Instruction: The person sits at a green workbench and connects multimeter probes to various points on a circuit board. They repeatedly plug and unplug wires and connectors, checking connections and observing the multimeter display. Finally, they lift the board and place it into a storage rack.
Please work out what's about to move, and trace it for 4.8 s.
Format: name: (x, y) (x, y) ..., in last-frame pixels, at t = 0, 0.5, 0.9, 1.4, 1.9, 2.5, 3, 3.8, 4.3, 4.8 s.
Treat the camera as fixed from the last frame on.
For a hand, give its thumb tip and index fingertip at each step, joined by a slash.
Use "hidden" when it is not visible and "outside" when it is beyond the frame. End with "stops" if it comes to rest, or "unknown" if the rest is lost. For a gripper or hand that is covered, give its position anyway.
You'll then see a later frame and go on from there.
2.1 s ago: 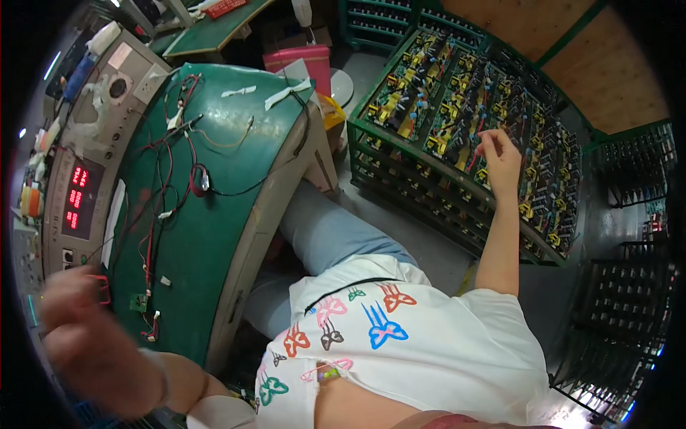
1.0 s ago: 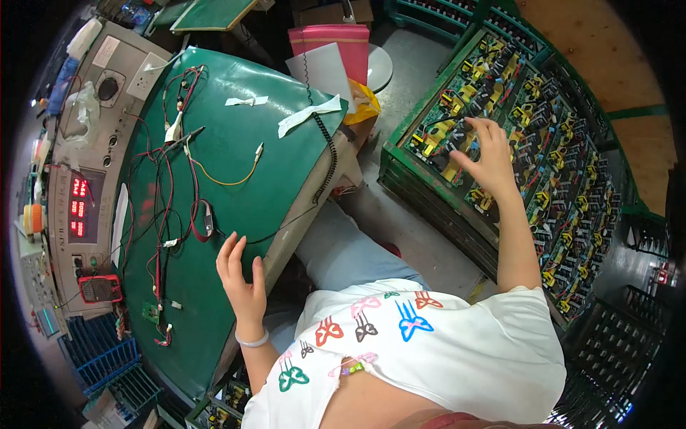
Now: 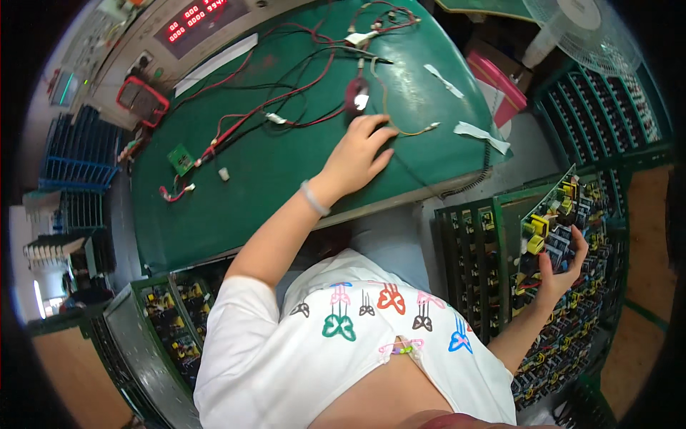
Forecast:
large circuit board with yellow and black components: (550, 227) (398, 209) (301, 197) (266, 191) stops
maroon anti-static strap: (357, 99) (361, 84) (362, 87) (362, 87) (367, 84) (409, 198) (406, 205) (444, 232) (432, 262) (477, 264)
left hand: (390, 152)/(396, 131) (375, 118)/(380, 105) (213, 184)/(214, 177) (195, 212)/(195, 203) (253, 196)/(258, 186) (399, 224)/(408, 202) (399, 219)/(404, 206) (397, 279)/(422, 257) (399, 243)/(416, 234) (419, 275)/(441, 273)
right hand: (545, 251)/(571, 227) (394, 253)/(433, 206) (283, 233)/(296, 201) (229, 219)/(240, 199) (357, 103)/(369, 79) (405, 230)/(404, 220) (407, 222)/(400, 190) (416, 201)/(414, 177) (454, 241)/(414, 176) (503, 219)/(526, 179)

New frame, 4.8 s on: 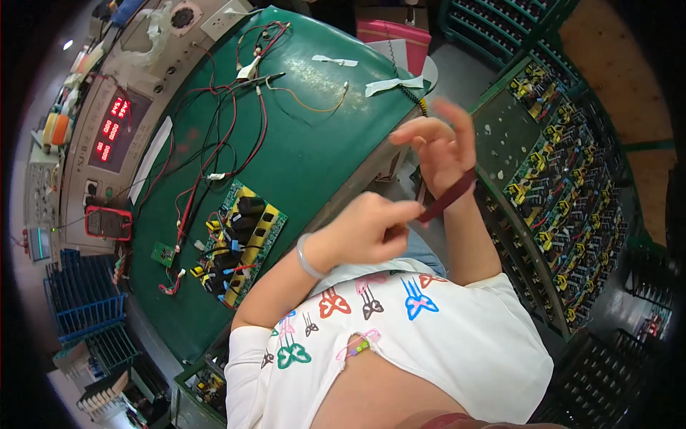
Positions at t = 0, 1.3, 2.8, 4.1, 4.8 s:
large circuit board with yellow and black components: (535, 89) (535, 89) (535, 89) (536, 91) (465, 49)
maroon anti-static strap: (447, 196) (453, 181) (442, 222) hidden hidden
left hand: (402, 239)/(421, 225) (415, 222)/(430, 197) (412, 222)/(411, 226) (313, 284)/(313, 272) (272, 206)/(248, 186)
right hand: (437, 139)/(437, 91) (425, 25)/(403, 33) (387, 85)/(384, 94) (542, 97)/(546, 83) (532, 90)/(505, 47)

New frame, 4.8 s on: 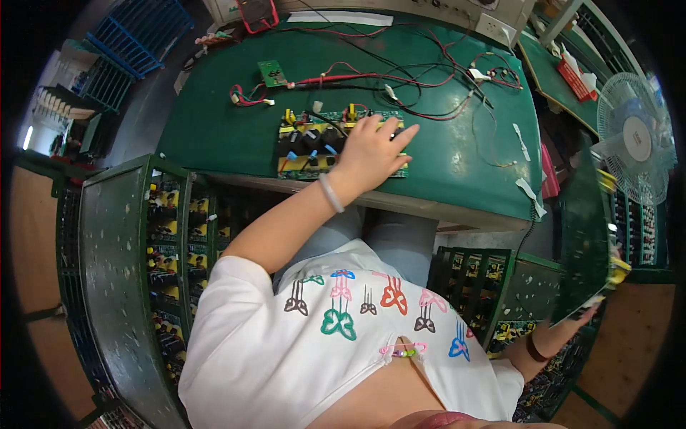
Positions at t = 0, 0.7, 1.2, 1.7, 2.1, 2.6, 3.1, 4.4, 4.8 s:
large circuit board with yellow and black components: (339, 145) (306, 150) (284, 148) (276, 146) (275, 142) (283, 141) stops
large circuit board with yellow and black components: (587, 231) (423, 185) (405, 155) (392, 152) stops
small green test board with pink wires: (272, 74) (272, 74) (272, 74) (272, 74) (272, 74) (272, 74) (275, 77) (287, 65) (287, 65)
red multimeter probe: (326, 79) (326, 79) (326, 79) (326, 79) (326, 79) (344, 79) (345, 58) (358, 46) (358, 46)
white plug on thin red and black wires: (317, 106) (317, 106) (317, 106) (317, 106) (317, 106) (329, 100) (338, 96) (376, 75) (376, 75)
left hand: (403, 158)/(413, 129) (360, 165)/(371, 147) (332, 162)/(340, 138) (324, 156)/(331, 133) (313, 146)/(320, 122) (344, 93)/(357, 69) (366, 63)/(361, 47) (371, 128)/(372, 118) (341, 68)/(344, 51)
right hand: (593, 283)/(602, 253) (416, 212)/(442, 181) (370, 161)/(403, 143) (353, 155)/(389, 138) (433, 118)/(436, 111) (422, 113)/(424, 108) (447, 89)/(455, 91) (407, 119)/(407, 112) (421, 90)/(415, 82)

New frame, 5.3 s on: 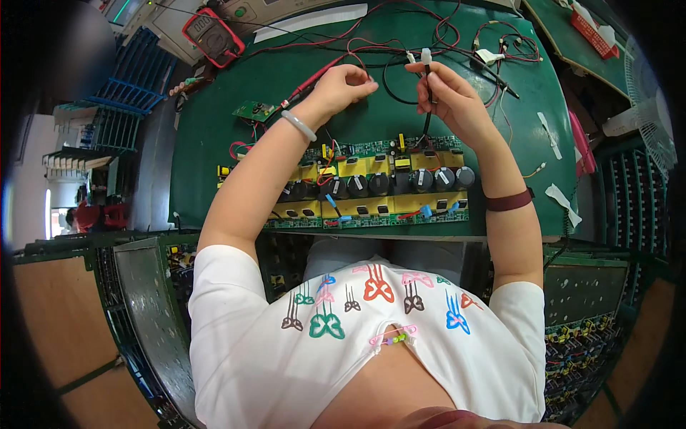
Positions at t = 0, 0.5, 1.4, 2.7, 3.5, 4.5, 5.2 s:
small green test board with pink wires: (254, 110) (254, 110) (254, 110) (261, 119) (274, 121) stops
white plug on thin red and black wires: (371, 82) (401, 60) (414, 74) (409, 70) stops
left hand: (375, 86)/(369, 79) (387, 52)/(403, 48) (406, 65)/(406, 63) (268, 122)/(276, 115) (351, 145)/(356, 118) (380, 150)/(381, 144) (384, 155)/(383, 150)
right hand: (429, 75)/(408, 68) (423, 78)/(415, 75) (422, 86)/(425, 80) stops

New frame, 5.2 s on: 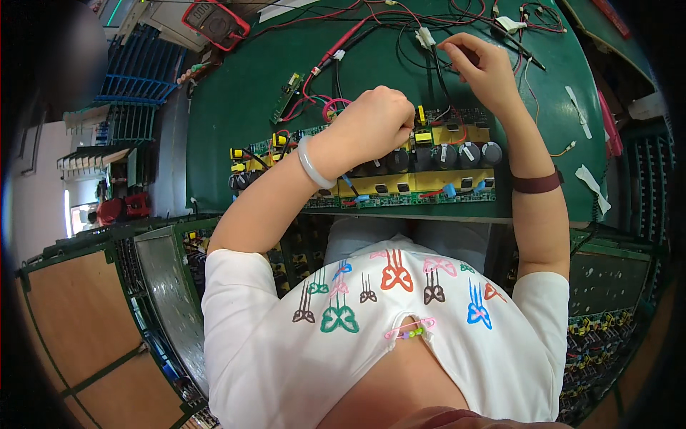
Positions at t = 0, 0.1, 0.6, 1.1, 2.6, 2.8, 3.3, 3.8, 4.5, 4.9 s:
black multimeter probe: (526, 55) (526, 55) (526, 55) hidden (556, 75) (571, 121) (569, 142) (537, 206) (516, 212) (518, 213)
yellow jumper wire with white connector: (541, 134) (541, 134) (541, 134) (541, 134) (541, 134) (528, 175) (494, 209) (469, 192) (435, 185) (436, 186)
left hand: (404, 129)/(402, 124) (404, 129)/(402, 125) (408, 124)/(414, 119) (416, 152)/(417, 130) (399, 247)/(410, 247) (452, 256)/(472, 224) (429, 258)/(445, 258) (437, 221)/(440, 216) stops
right hand: (445, 47)/(443, 44) (446, 47)/(443, 45) (447, 46)/(443, 44) (483, 31)/(480, 32) (543, 73)/(547, 67) (552, 105)/(562, 120) (572, 141)/(562, 140) (506, 197)/(521, 201) (482, 204)/(494, 204) (484, 202)/(496, 202)

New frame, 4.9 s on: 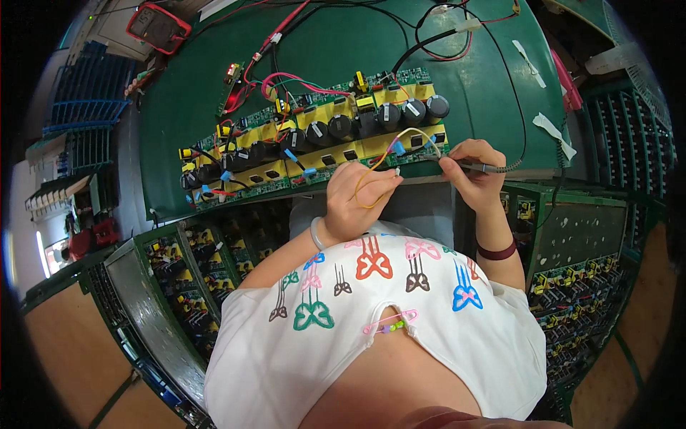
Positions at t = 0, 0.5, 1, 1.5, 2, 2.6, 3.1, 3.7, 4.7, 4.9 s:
black multimeter probe: (478, 167) (474, 171) (470, 174) (475, 168) (498, 167) (494, 168) (496, 164) (459, 41) stops
yellow jumper wire with white connector: (387, 151) (382, 150) (387, 142) (413, 130) (443, 122) (428, 129) (440, 127) (420, 107) (427, 104) (427, 101)
left hand: (394, 185)/(397, 181) (397, 176)/(398, 177) (400, 173)/(396, 177) (406, 170)/(396, 173) (403, 176)/(399, 173) (403, 174)/(397, 172) (406, 170)/(396, 170) (404, 175)/(391, 177) (405, 178)/(401, 171) (407, 176)/(404, 169)
right hand: (440, 161)/(453, 159) (435, 160)/(449, 164) (432, 159)/(445, 165) (439, 154)/(454, 160) (469, 148)/(478, 159) (461, 149)/(475, 160) (466, 145)/(479, 156) (441, 38)/(457, 47) (439, 48)/(453, 57) (440, 45)/(453, 53)

